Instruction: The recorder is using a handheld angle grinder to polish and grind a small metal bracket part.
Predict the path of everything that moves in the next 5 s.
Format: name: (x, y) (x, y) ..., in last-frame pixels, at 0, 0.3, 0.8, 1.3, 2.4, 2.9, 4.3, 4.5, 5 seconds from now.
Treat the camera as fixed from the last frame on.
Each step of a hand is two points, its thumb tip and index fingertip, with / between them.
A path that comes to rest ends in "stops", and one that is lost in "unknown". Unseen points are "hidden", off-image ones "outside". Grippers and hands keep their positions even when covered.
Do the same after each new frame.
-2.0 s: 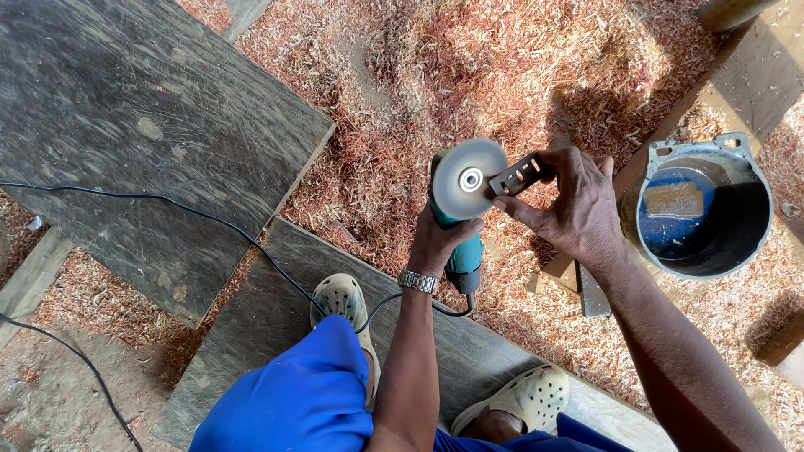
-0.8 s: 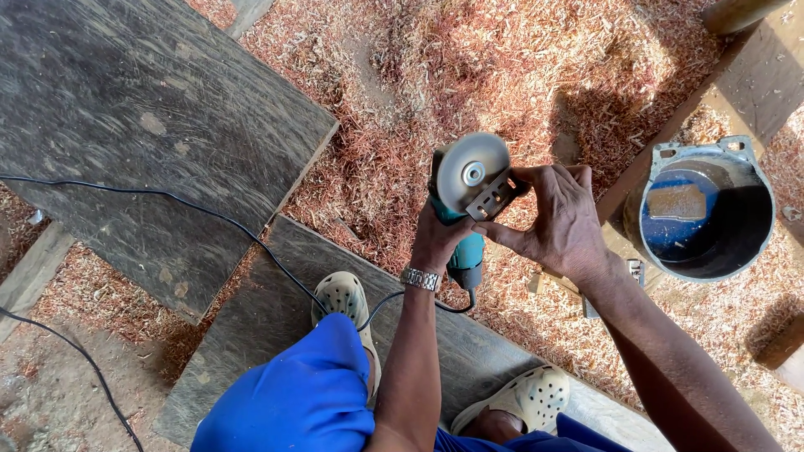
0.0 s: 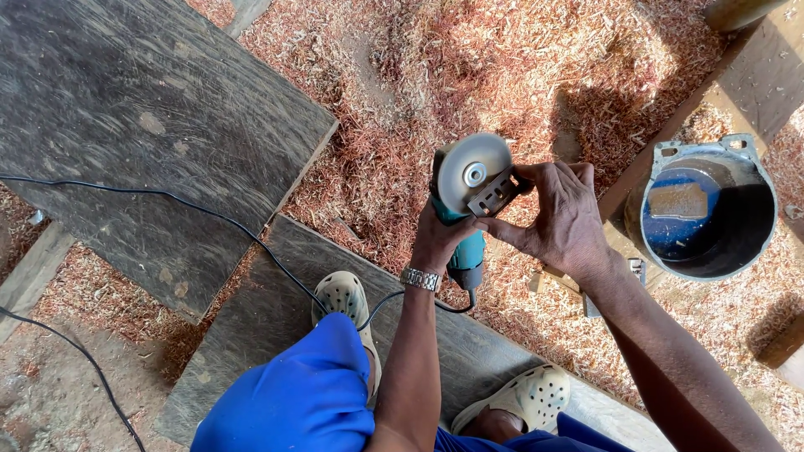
teal angle grinder: (464, 207) (464, 209) (464, 210) (464, 211) (469, 214) (468, 215) (486, 202) (497, 206) (498, 205)
small slotted metal bracket: (499, 192) (500, 191) (504, 188) (509, 184) (527, 175) (535, 171) (616, 314) (624, 321) (620, 320)
left hand: (479, 224)/(462, 189) (479, 222)/(463, 188) (480, 224)/(466, 190) (480, 224)/(470, 195) (484, 228)/(472, 197) (484, 229)/(472, 197) (504, 223)/(500, 197) (513, 227)/(509, 198) (515, 228)/(511, 197)
right hand: (481, 231)/(517, 172) (483, 230)/(518, 171) (486, 227)/(521, 170) (492, 219)/(527, 170) (506, 210)/(546, 162) (512, 204)/(558, 158) (634, 321)/(619, 312) (629, 327)/(620, 319) (621, 326)/(622, 315)

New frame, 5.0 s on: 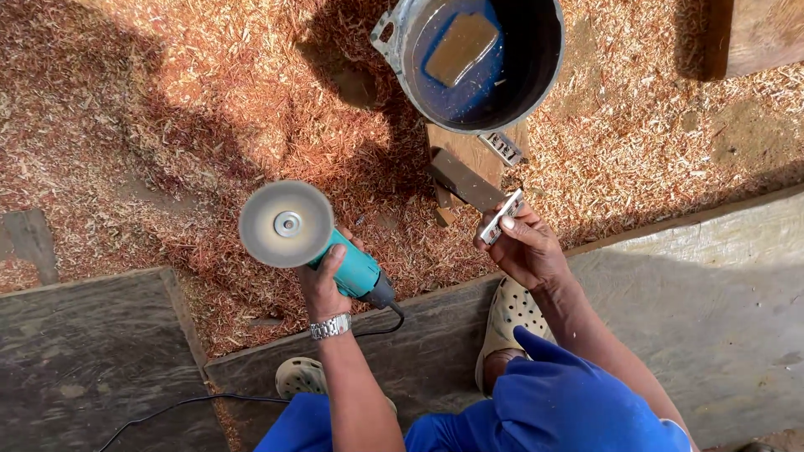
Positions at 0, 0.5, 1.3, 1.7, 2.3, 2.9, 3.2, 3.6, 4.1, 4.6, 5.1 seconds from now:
teal angle grinder: (315, 245) (314, 249) (314, 251) (308, 259) (298, 262) (297, 262) (294, 270) (290, 269) (288, 267) (298, 269) (297, 259)
small slotted metal bracket: (501, 217) (500, 214) (506, 203) (460, 105) (470, 105) (475, 91) (468, 101) (467, 99) (468, 104) (474, 102) (508, 85)
left hand: (341, 250)/(326, 220) (341, 252)/(324, 222) (339, 255)/(323, 225) (335, 261)/(318, 232) (320, 261)/(304, 235) (320, 263)/(303, 238) (317, 267)/(299, 243) (313, 267)/(296, 243) (309, 267)/(292, 244) (318, 266)/(300, 241) (320, 258)/(303, 234)
right hand: (506, 222)/(500, 212) (507, 218)/(504, 205) (507, 203)/(501, 182) (488, 92)/(478, 83) (481, 94)/(478, 94) (478, 93)/(476, 84) (484, 87)/(480, 81) (472, 91)/(476, 76) (481, 91)/(470, 88) (485, 88)/(475, 78) (503, 82)/(502, 63)

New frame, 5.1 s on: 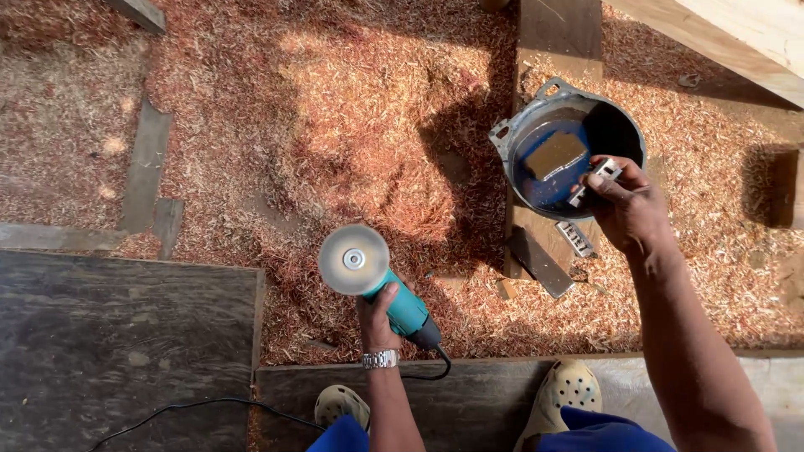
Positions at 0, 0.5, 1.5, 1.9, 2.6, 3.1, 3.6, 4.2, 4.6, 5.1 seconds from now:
small slotted metal bracket: (594, 183) (581, 251) (527, 300) (530, 302) (554, 273) (545, 264) (551, 268) (549, 274) (544, 273) (541, 275)
left hand: (395, 288)/(382, 264) (400, 288)/(391, 266) (406, 285)/(398, 263) (407, 285)/(400, 265) (407, 285)/(398, 262) stops
right hand: (590, 180)/(592, 165) (592, 252)/(595, 240) (531, 306)/(540, 296) (534, 307)/(543, 298) (550, 278)/(551, 267) (537, 290)/(547, 264) (546, 262)/(561, 251) (567, 262)/(561, 259) (558, 259)/(556, 260) (541, 271)/(550, 265)

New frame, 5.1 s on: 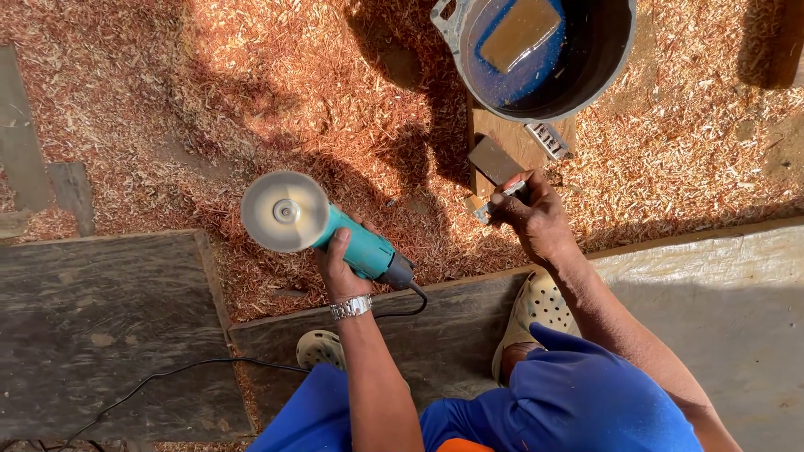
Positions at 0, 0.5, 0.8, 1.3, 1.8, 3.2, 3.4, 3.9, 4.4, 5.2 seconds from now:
teal angle grinder: (319, 231) (320, 231) (322, 235) (322, 236) (333, 239) (296, 257) (295, 259) (293, 260) (295, 255) (296, 253)
small slotted metal bracket: (499, 201) (524, 179) (519, 181) (515, 178) (414, 218) (242, 278) (244, 276) (243, 275) (246, 268) (245, 258)
left hand: (345, 233)/(335, 206) (344, 234)/(335, 208) (345, 236)/(337, 210) (346, 237)/(336, 212) (345, 245)/(336, 224) (309, 261)/(288, 241) (308, 265)/(285, 242) (301, 270)/(284, 241) (306, 264)/(286, 238) (305, 259)/(293, 240)
right hand: (497, 197)/(507, 188) (521, 167)/(528, 157) (525, 170)/(534, 158) (501, 204)/(541, 157) (417, 241)/(427, 187) (266, 312)/(233, 250) (267, 310)/(236, 246) (265, 309)/(238, 248) (267, 303)/(240, 240) (265, 290)/(237, 230)

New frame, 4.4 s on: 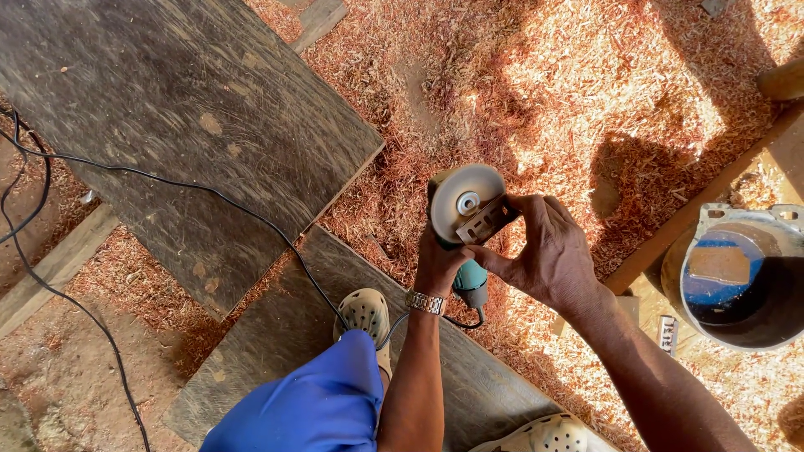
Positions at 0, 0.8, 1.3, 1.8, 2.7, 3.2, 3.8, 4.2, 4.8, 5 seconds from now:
teal angle grinder: (465, 231) (467, 230) (469, 231) (469, 231) (471, 230) (455, 219) (453, 215) (467, 217) stops
small slotted metal bracket: (487, 220) (495, 214) (502, 210) (511, 203) (539, 193) (607, 212) (575, 244) (574, 243) (564, 237) (552, 234)
left hand: (478, 249)/(461, 211) (478, 244)/(468, 218) (481, 244)/(466, 213) (484, 242)/(466, 207) (487, 244)/(471, 212) (476, 233)/(466, 206) (479, 229)/(466, 192) (492, 233)/(481, 198) stops
right hand: (469, 255)/(510, 201) (478, 246)/(517, 193) (483, 241)/(522, 191) (492, 233)/(527, 188) (515, 218)/(558, 180) (641, 228)/(568, 192) (608, 249)/(586, 241) (608, 247)/(582, 240) (578, 240)/(559, 232) (553, 236)/(545, 228)

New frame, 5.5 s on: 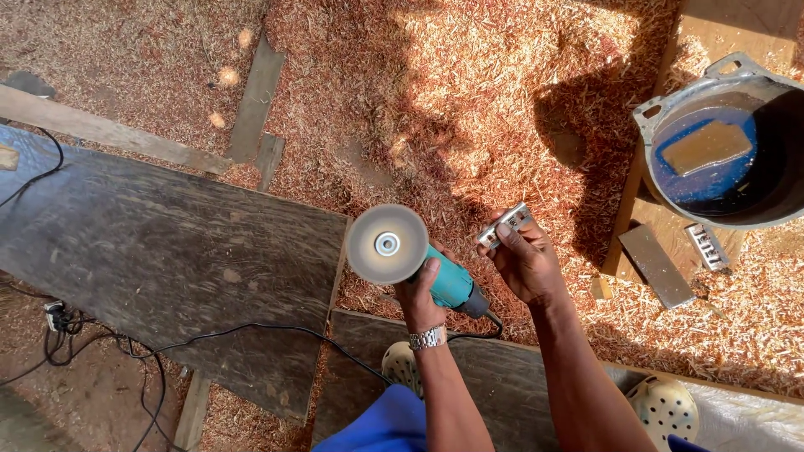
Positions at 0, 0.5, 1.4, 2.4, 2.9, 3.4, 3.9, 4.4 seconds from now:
small slotted metal bracket: (505, 226) (506, 226) (503, 229) (504, 231) (514, 228) (543, 191) (754, 223) (666, 257)
right hand: (505, 227)/(495, 219) (505, 228)/(497, 216) (509, 224)/(499, 218) (504, 228)/(502, 217) (516, 220)/(513, 214) (550, 173)/(544, 166) (729, 212)/(723, 200) (670, 253)/(670, 240)

